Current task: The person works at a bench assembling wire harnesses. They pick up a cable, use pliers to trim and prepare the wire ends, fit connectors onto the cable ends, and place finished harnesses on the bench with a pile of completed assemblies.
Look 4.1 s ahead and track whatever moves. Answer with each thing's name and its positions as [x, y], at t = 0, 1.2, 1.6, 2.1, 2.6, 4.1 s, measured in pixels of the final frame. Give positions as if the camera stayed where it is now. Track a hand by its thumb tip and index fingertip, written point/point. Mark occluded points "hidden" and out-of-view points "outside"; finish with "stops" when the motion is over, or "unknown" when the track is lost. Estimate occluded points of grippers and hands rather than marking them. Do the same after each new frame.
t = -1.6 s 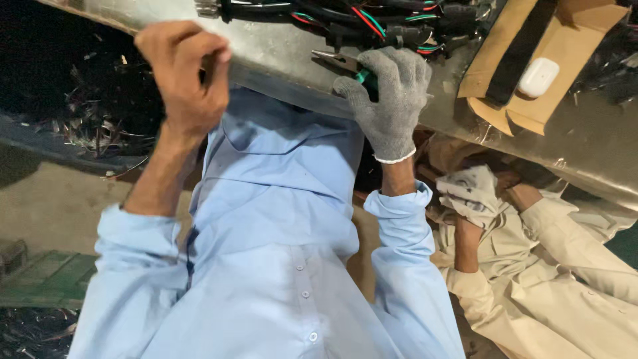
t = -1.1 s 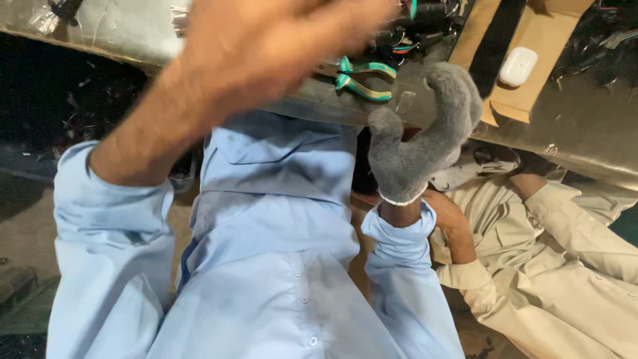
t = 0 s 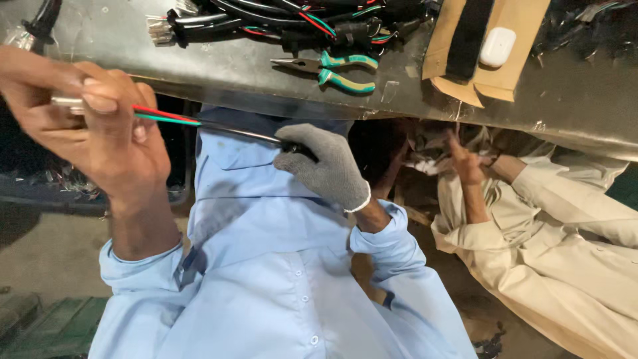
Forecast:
green and yellow needle-nose pliers: [331, 70] [331, 70] [331, 70] [331, 70] [300, 152] [296, 156]
black cable harness with connectors: [214, 128] [377, 120] [359, 95] [331, 72] [328, 86] [317, 87]
left hand: [141, 102]/[122, 73] [292, 156]/[295, 133] [298, 155]/[299, 136] [278, 136]/[279, 119] [278, 156]/[268, 130] [275, 153]/[261, 132]
right hand: [281, 159]/[284, 135] [297, 151]/[303, 139] [306, 148]/[310, 133] [304, 125]/[314, 106] [285, 155]/[290, 135] [286, 164]/[294, 149]

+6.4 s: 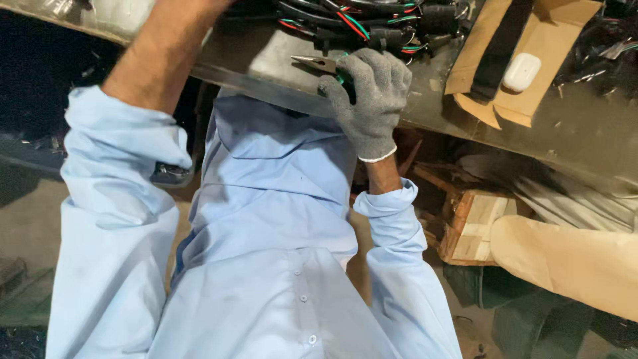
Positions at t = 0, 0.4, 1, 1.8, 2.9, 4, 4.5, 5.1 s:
green and yellow needle-nose pliers: [341, 70] [346, 71] [346, 71] [346, 71] [346, 71] [306, 149] [314, 151] [311, 160]
black cable harness with connectors: hidden [380, 28] [297, 142] [365, 103] [366, 104] [357, 111] [361, 110] [352, 101]
right hand: [326, 80]/[346, 62] [354, 106]/[403, 92] [308, 153]/[308, 144] [315, 135]/[315, 128] [308, 141]/[312, 133] [291, 153]/[295, 122] [298, 154]/[301, 136] [295, 164]/[308, 152]

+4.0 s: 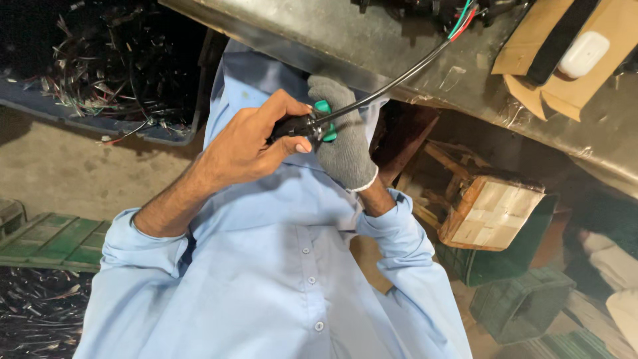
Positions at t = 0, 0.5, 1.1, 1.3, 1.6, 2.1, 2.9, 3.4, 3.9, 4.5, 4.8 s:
green and yellow needle-nose pliers: [325, 121] [333, 123] [328, 133] [325, 128] [321, 124] [312, 112] [316, 115] [371, 21] [383, 30] stops
black cable harness with connectors: [394, 85] [397, 84] [386, 70] [381, 65] [377, 62] [376, 57] [351, 49] hidden hidden hidden hidden
black cable harness with connectors: hidden hidden hidden hidden hidden hidden hidden hidden outside [327, 115] [317, 116]
left hand: [311, 145]/[302, 112] [308, 128]/[309, 116] [313, 121]/[300, 84] [311, 116]/[297, 81] [310, 109]/[298, 77] [305, 101]/[290, 63] [278, 100]/[263, 79] outside outside [309, 116]/[279, 87] [290, 95]/[249, 76]
right hand: [307, 124]/[316, 88] [314, 125]/[321, 106] [310, 136]/[326, 124] [306, 134]/[324, 122] [301, 128]/[316, 121] [294, 113]/[304, 106] [296, 124]/[308, 97] [344, 40]/[375, 19] [403, 66]/[470, 51] [342, 125]/[342, 119] [332, 134]/[339, 128]

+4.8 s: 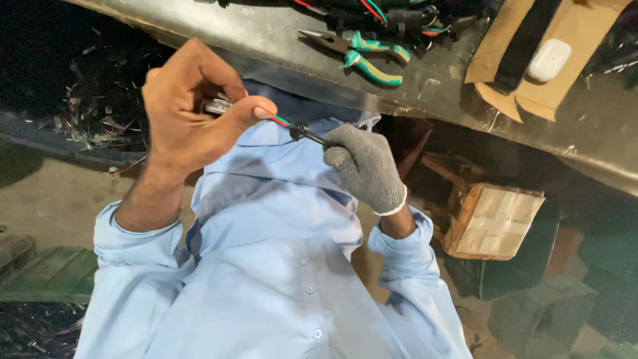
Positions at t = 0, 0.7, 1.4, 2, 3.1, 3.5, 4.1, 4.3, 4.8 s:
green and yellow needle-nose pliers: [357, 52] [357, 52] [357, 52] [357, 52] [325, 140] [318, 147] [315, 148] [311, 143] [307, 132]
black cable harness with connectors: [304, 133] [373, 98] [394, 123] [381, 99] [370, 105] [359, 92] [357, 89] stops
left hand: [276, 115]/[238, 100] [307, 154]/[308, 132] [312, 145]/[320, 128] [312, 149]/[314, 129] [296, 155]/[297, 137] [297, 146]/[283, 117] [300, 138]/[284, 108] [295, 130]/[286, 104] [295, 127]/[281, 97]
right hand: [321, 148]/[326, 143] [346, 118]/[337, 113] [317, 147]/[328, 132] [318, 136]/[321, 128] [314, 137]/[320, 123] [305, 154]/[314, 136] [300, 154]/[314, 144] [295, 146]/[309, 137] [291, 136]/[299, 124]

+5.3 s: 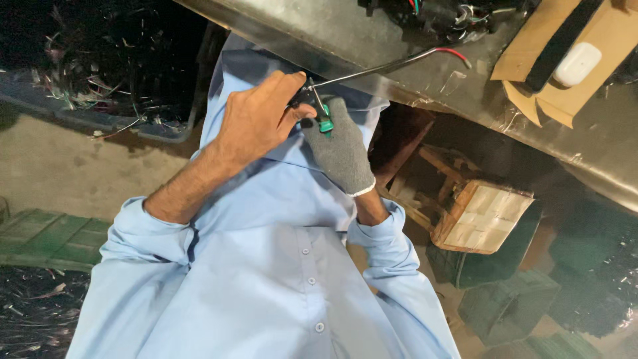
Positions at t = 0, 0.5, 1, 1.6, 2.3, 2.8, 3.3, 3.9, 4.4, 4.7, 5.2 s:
green and yellow needle-nose pliers: [324, 119] [335, 98] [369, 20] [383, 29] stops
black cable harness with connectors: [379, 69] [111, 15] hidden hidden hidden hidden hidden hidden hidden hidden hidden
black cable harness with connectors: hidden hidden hidden outside [353, 92] [325, 110] [398, 52] [422, 108] [418, 85] [415, 88] [406, 80]
left hand: [316, 111]/[301, 81] [204, 64]/[165, 48] outside [356, 3]/outside [336, 113]/[331, 70] [338, 119]/[321, 100] [321, 128]/[324, 100] [299, 94]/[311, 99] [315, 122]/[323, 104] [322, 127]/[329, 108] [325, 128]/[335, 112]
right hand: [307, 122]/[321, 110] [320, 99]/[338, 71] [353, 34]/[372, 22] [370, 62]/[391, 44] [384, 110]/[388, 92] [340, 133]/[348, 101] [357, 91]/[350, 87] [343, 116]/[339, 102] [322, 122]/[341, 103] [324, 125]/[337, 111] [334, 120]/[336, 112]

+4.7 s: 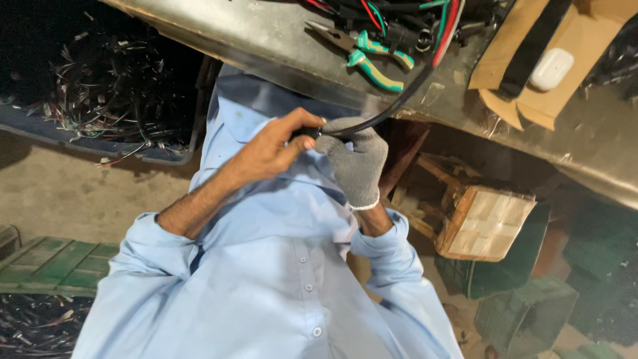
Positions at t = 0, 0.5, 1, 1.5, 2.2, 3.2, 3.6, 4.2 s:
green and yellow needle-nose pliers: [362, 51] [362, 51] [349, 116] [315, 130] [313, 146] [311, 135] stops
black cable harness with connectors: [399, 102] [391, 94] [350, 63] [355, 78] [340, 72] [342, 71] [356, 75] [354, 74]
left hand: [314, 143]/[320, 125] [317, 143]/[326, 127] [295, 133]/[288, 96] [296, 150]/[288, 122] [298, 139]/[277, 107] [297, 131]/[286, 100] [289, 132]/[290, 117] [304, 129]/[292, 99]
right hand: [315, 140]/[327, 126] [326, 135]/[328, 127] [340, 105]/[356, 98] [311, 136]/[310, 109] [296, 152]/[310, 141] [300, 142]/[315, 125] [303, 138]/[310, 116] [298, 137]/[305, 124]

